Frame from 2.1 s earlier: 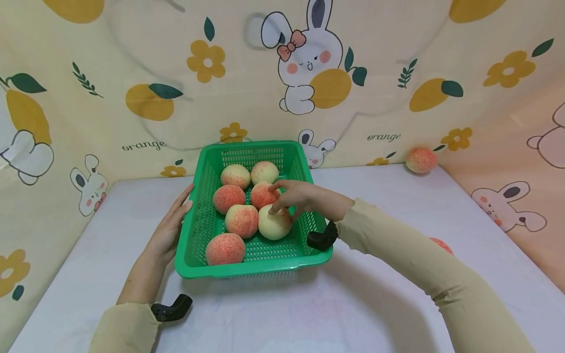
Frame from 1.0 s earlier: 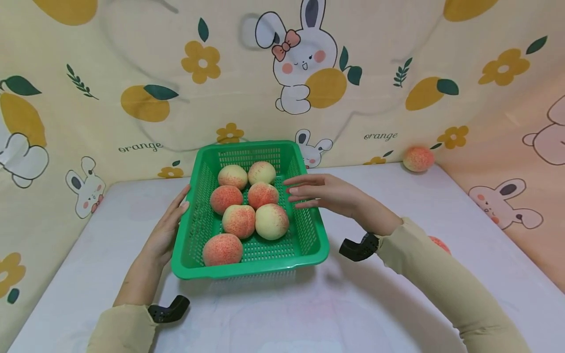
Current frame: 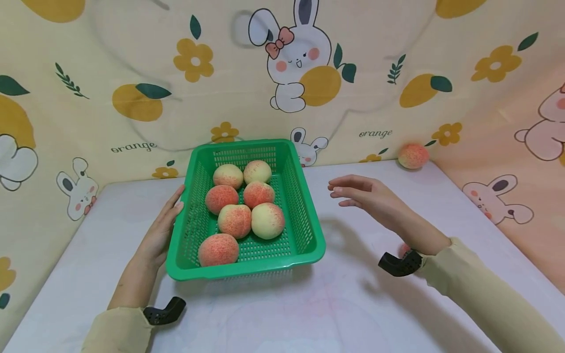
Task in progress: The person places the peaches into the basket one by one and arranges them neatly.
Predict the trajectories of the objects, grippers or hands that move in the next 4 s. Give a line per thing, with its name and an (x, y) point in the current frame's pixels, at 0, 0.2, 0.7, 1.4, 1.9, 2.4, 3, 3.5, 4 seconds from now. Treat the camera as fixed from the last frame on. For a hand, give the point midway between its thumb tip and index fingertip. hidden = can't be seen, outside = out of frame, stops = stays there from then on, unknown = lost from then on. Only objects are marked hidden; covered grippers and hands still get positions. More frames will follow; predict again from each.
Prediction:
red and yellow peach: (425, 248) (425, 248) (425, 248) (425, 248) (425, 248) (425, 253) (420, 251) (396, 238) (376, 221)
right hand: (337, 188) (349, 190) (377, 200) (408, 211) (424, 231) (426, 240) (419, 238) (397, 227) (378, 212)

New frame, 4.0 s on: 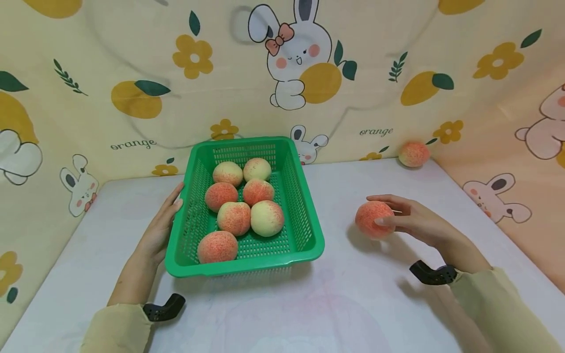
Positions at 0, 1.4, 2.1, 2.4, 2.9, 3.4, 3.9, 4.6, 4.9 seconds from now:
red and yellow peach: (374, 220) (312, 187) (278, 204) (271, 215) (266, 234) (255, 243) stops
right hand: (378, 210) (314, 176) (277, 194) (268, 207) (260, 228) (265, 229) (291, 189) (340, 160) (356, 158)

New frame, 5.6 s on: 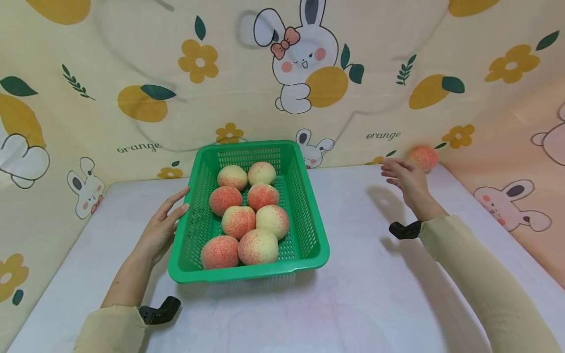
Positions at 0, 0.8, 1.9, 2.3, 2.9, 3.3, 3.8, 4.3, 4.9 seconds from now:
red and yellow peach: (422, 158) (422, 158) (420, 157) (418, 158) (416, 161) (403, 166) (388, 172) (373, 167) (346, 156)
right hand: (390, 160) (411, 158) (432, 147) unknown

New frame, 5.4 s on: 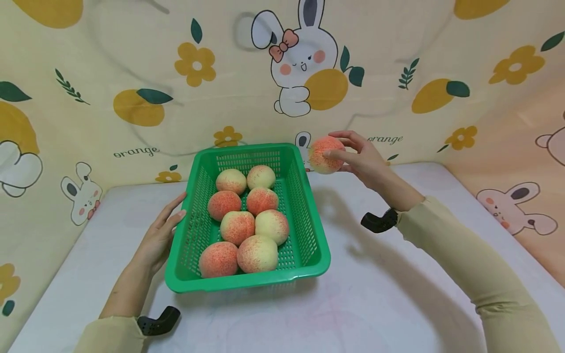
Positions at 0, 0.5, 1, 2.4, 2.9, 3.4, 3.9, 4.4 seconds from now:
red and yellow peach: (326, 155) (301, 166) (287, 183) (279, 192) stops
right hand: (332, 144) (306, 156) (288, 175) (288, 187) (292, 190) (300, 180) (311, 177) unknown

